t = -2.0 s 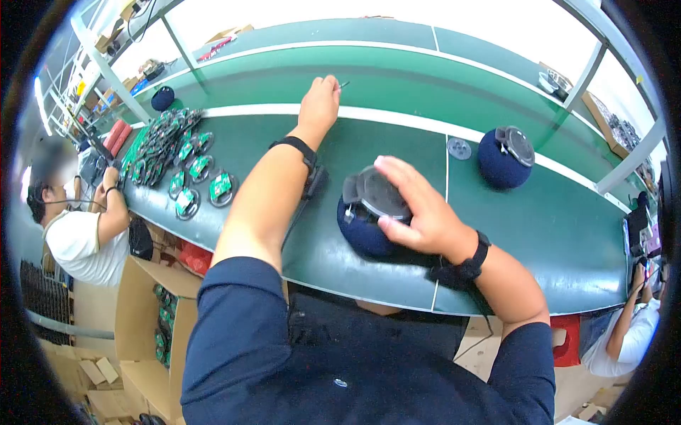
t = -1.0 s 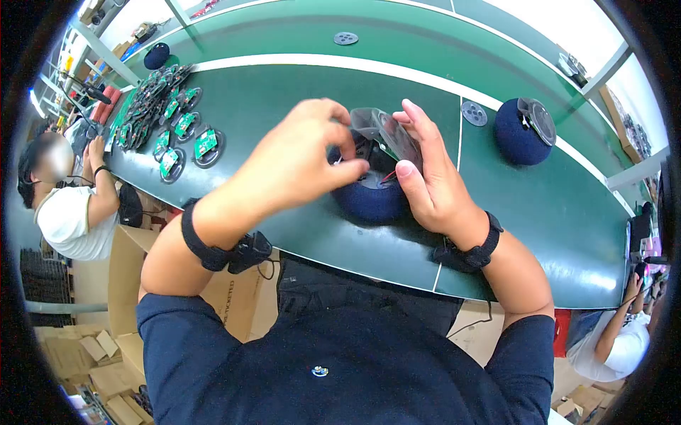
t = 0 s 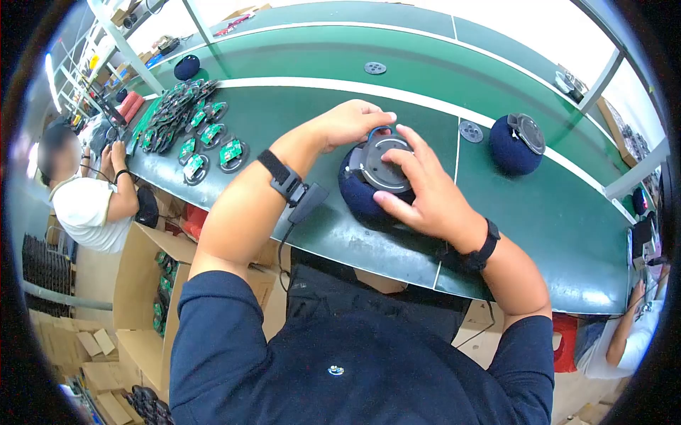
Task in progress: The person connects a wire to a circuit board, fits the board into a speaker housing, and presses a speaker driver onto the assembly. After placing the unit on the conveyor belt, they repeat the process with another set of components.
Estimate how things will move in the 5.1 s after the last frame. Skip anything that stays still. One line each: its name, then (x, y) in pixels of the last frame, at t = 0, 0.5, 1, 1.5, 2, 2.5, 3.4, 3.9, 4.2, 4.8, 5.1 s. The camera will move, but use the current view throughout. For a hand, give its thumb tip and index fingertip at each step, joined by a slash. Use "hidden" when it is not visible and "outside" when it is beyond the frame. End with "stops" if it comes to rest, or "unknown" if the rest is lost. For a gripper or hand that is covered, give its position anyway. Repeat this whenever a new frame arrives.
round navy fabric speaker housing: (378, 186) (387, 188) (398, 191) (386, 185) (374, 175) (370, 177) (369, 176) (367, 179) (368, 181) (387, 182) (392, 188)
dark round cover with wired circuit board: (387, 164) (400, 172) (438, 158) (422, 142) (409, 136) (398, 136) (400, 136) (394, 139) (391, 141) (405, 167) (403, 173)
left hand: (394, 120)/(390, 134) (373, 131)/(391, 126) (365, 148)/(366, 138) (365, 150)/(357, 146) (367, 143)/(366, 131) (373, 148)/(368, 136) (372, 147)/(376, 139) (368, 146)/(373, 136) (373, 147)/(374, 137) (337, 96)/(355, 109) (335, 100)/(353, 112)
right hand: (382, 200)/(390, 158) (370, 207)/(382, 154) (411, 165)/(410, 132) (426, 159)/(417, 131) (419, 163)/(418, 134) (415, 163)/(418, 132) (415, 161)/(416, 130) (412, 165)/(417, 129) (407, 168)/(415, 129) (380, 195)/(386, 141) (372, 200)/(376, 145)

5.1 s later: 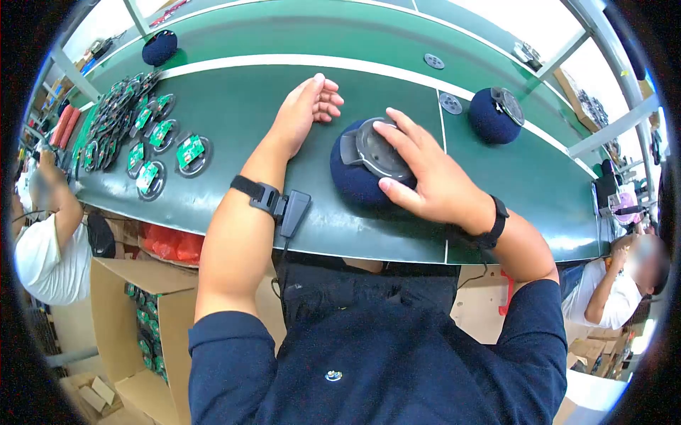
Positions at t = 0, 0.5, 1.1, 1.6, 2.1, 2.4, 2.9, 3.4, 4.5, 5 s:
round navy fabric speaker housing: (372, 166) (432, 121) (503, 93) (520, 96) stops
dark round cover with wired circuit board: (383, 150) (457, 106) (512, 85) (528, 87) stops
left hand: (317, 76)/(335, 89) (317, 80)/(333, 92) (321, 94)/(324, 102) (331, 107)/(337, 112) (335, 110)/(339, 115) (333, 114)/(341, 119) (340, 113)/(334, 117) (331, 116)/(332, 121) (340, 122)/(341, 126) (336, 122)/(334, 128)
right hand: (386, 188)/(385, 127) (470, 161)/(506, 74) (507, 90)/(528, 76) (537, 94)/(544, 84) (497, 116)/(522, 103) (492, 135)/(488, 138) (474, 145)/(467, 151) (476, 145)/(471, 154) (469, 174)/(460, 166) (470, 175)/(460, 167)

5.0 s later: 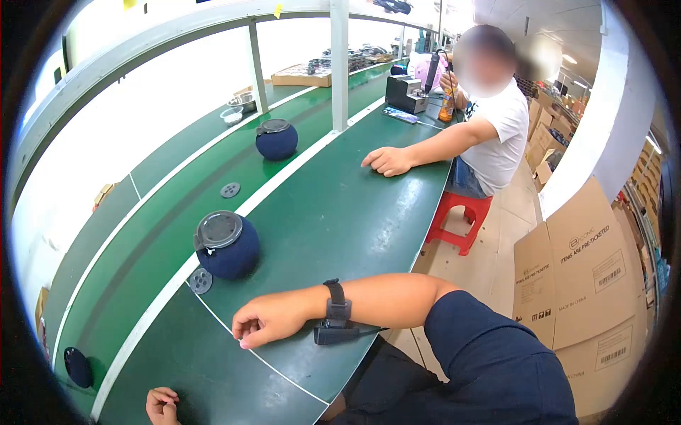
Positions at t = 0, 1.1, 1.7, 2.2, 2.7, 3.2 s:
left hand: (168, 399)/(171, 404) (159, 391)/(162, 389) stops

